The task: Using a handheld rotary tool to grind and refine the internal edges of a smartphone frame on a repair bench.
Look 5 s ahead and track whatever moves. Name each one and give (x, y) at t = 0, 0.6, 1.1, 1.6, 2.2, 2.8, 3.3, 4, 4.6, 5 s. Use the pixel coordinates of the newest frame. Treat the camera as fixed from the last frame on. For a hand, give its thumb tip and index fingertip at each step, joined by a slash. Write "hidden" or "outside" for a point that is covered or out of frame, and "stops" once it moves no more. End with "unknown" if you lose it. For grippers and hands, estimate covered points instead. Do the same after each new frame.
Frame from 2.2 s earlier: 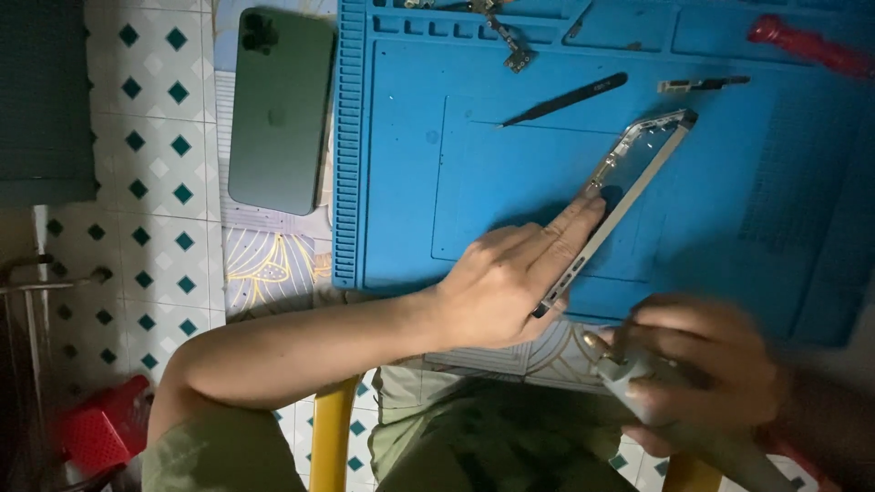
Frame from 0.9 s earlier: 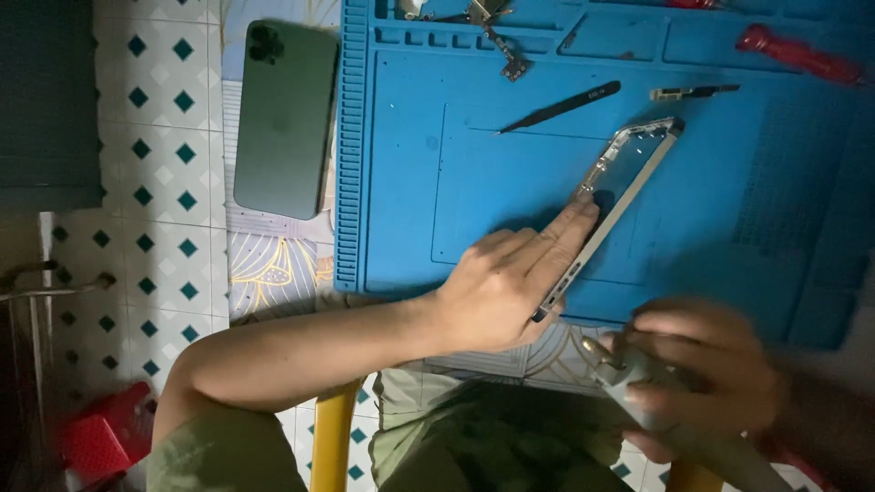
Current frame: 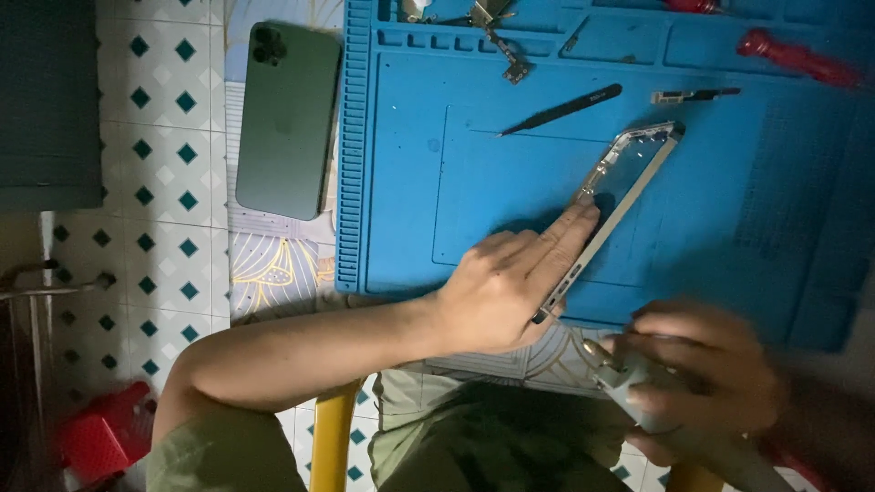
right hand: (632, 443)/(636, 395) (632, 438)/(638, 389) (633, 436)/(640, 389) (630, 437)/(635, 389) (645, 416)/(642, 397) (634, 444)/(639, 391) (639, 437)/(640, 392) (645, 436)/(646, 384) (638, 426)/(647, 382) (640, 435)/(645, 386)

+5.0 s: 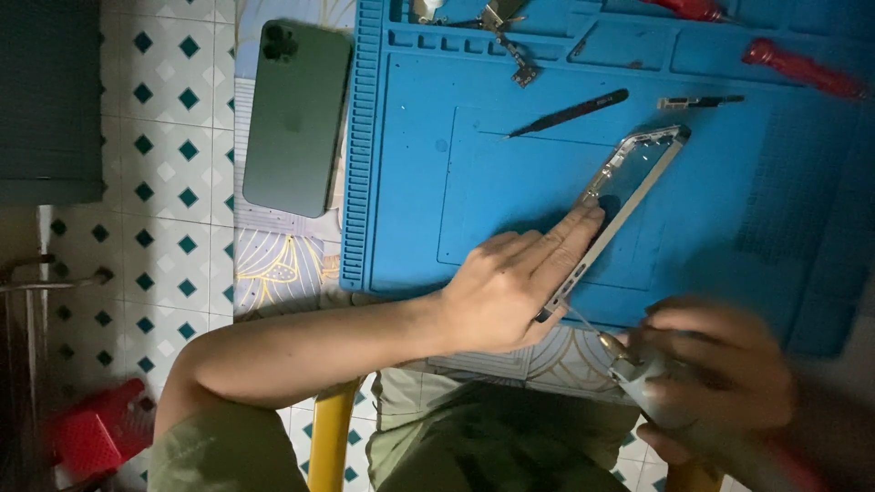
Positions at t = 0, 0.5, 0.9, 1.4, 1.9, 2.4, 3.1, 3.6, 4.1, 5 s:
right hand: (642, 437)/(649, 389) (644, 433)/(648, 386) (643, 431)/(652, 386) (642, 428)/(647, 383) (639, 433)/(648, 388) (638, 440)/(643, 387) (647, 406)/(648, 385) (640, 436)/(649, 389) (646, 423)/(652, 385) (638, 434)/(646, 388)

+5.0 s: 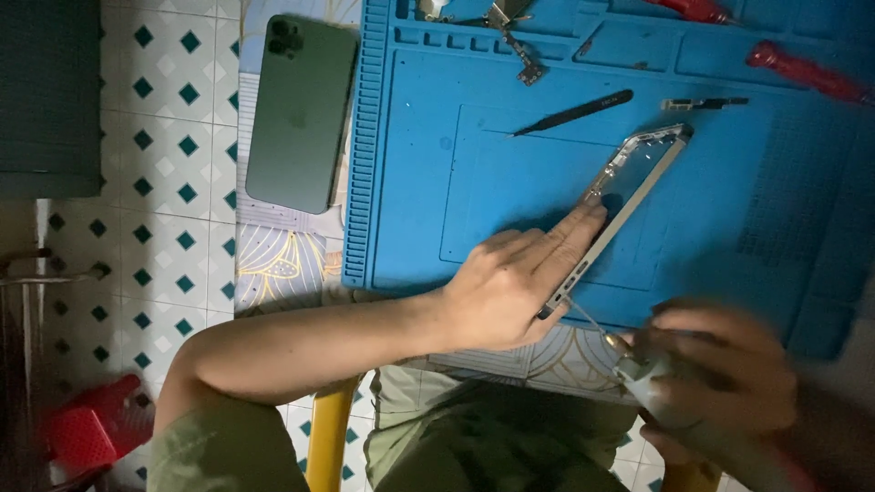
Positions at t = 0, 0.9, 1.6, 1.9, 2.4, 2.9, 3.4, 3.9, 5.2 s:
grey handheld rotary tool: (701, 415) (702, 418) (700, 415) (694, 425) (698, 425) (695, 427) (692, 426) (696, 426) (724, 404)
right hand: (639, 434)/(647, 388) (645, 428)/(655, 387) (636, 429)/(647, 385) (639, 443)/(645, 397) (638, 441)/(648, 396) (636, 438)/(642, 397) (637, 449)/(643, 393) (640, 440)/(648, 394) (681, 378)/(670, 327)

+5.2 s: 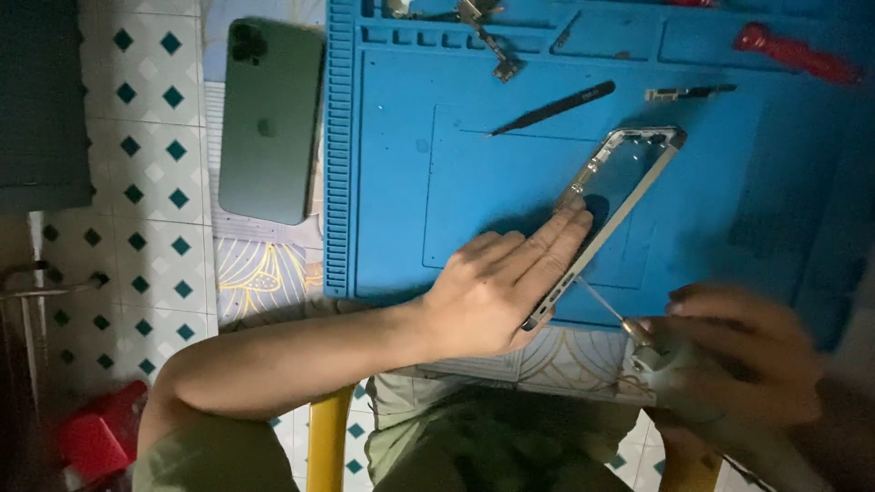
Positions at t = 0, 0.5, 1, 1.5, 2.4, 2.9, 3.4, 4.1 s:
grey handheld rotary tool: (718, 402) (714, 406) (716, 411) (715, 419) stops
left hand: (559, 293)/(582, 222) (553, 287)/(589, 229) (566, 305)/(594, 230) (555, 294)/(595, 234) (553, 281)/(594, 234) (549, 275)/(593, 234) (547, 277)/(592, 234) (555, 285)/(596, 238)
right hand: (675, 376)/(662, 324) (668, 382)/(653, 368) (659, 400)/(651, 385) (670, 408)/(660, 384) (664, 427)/(662, 395) (670, 404)/(666, 334) (669, 432)/(662, 393) (674, 415)/(662, 392)

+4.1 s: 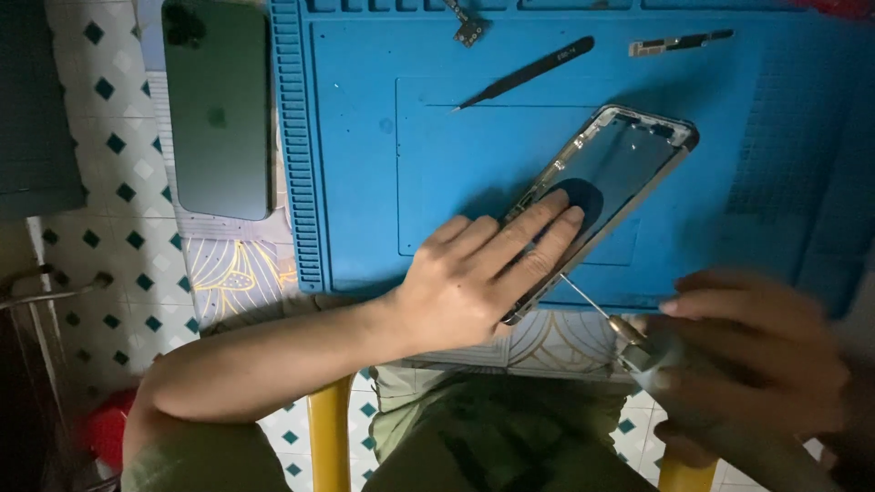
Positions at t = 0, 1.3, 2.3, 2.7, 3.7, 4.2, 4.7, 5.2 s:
grey handheld rotary tool: (715, 403) (715, 417) (712, 406) (715, 403) (730, 421) (735, 417) (721, 415) (722, 412)
left hand: (530, 271)/(574, 216) (542, 241)/(564, 218) (541, 244)/(565, 218) (555, 244)/(567, 214) (537, 239)/(565, 214) (532, 244)/(561, 214) (548, 248)/(566, 218) (543, 246)/(568, 217)
right hand: (667, 398)/(653, 375) (680, 418)/(650, 383) (664, 451)/(652, 367) (666, 397)/(649, 359) (685, 411)/(654, 383) (684, 395)/(674, 369) (661, 389)/(657, 372) (667, 393)/(657, 347)

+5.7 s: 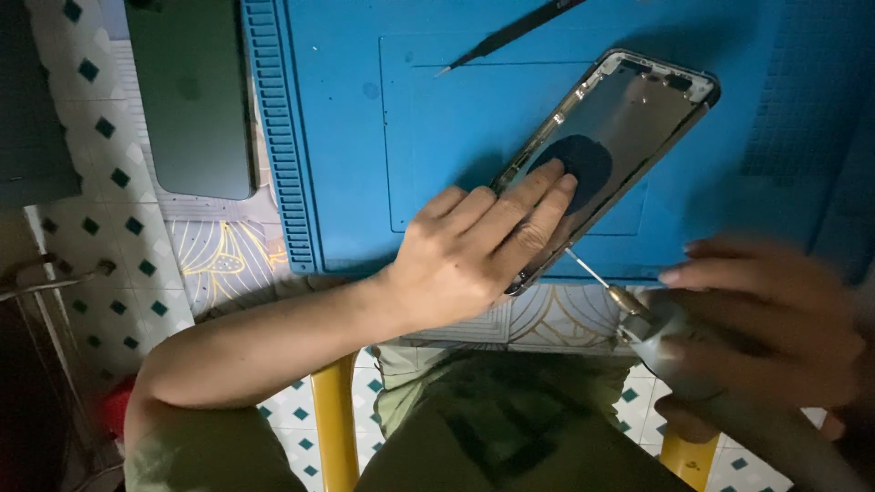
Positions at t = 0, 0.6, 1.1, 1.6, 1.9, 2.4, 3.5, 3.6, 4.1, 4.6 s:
silver smartphone frame: (589, 168) (585, 174) (591, 173) (591, 175) (585, 176) (562, 168) (604, 160) (593, 167) (548, 244) (497, 207)
grey handheld rotary tool: (730, 387) (722, 386) (714, 382) (711, 381) (707, 383) (722, 382) (850, 360) (849, 364) (822, 368) (700, 402)
left hand: (546, 215)/(568, 182) (534, 220)/(566, 190) (527, 224)/(565, 186) (540, 227)/(570, 183) (530, 233)/(574, 179) (578, 319)/(553, 135) (556, 286)/(667, 122) (551, 274)/(648, 118) (565, 328)/(559, 183) (545, 293)/(507, 181)
right hand: (680, 380)/(659, 349) (661, 409)/(658, 346) (654, 417)/(656, 350) (656, 398)/(651, 351) (642, 423)/(653, 359) (655, 412)/(670, 349) (742, 346)/(836, 274) (727, 333)/(850, 282) (691, 320)/(817, 301) (658, 414)/(658, 392)

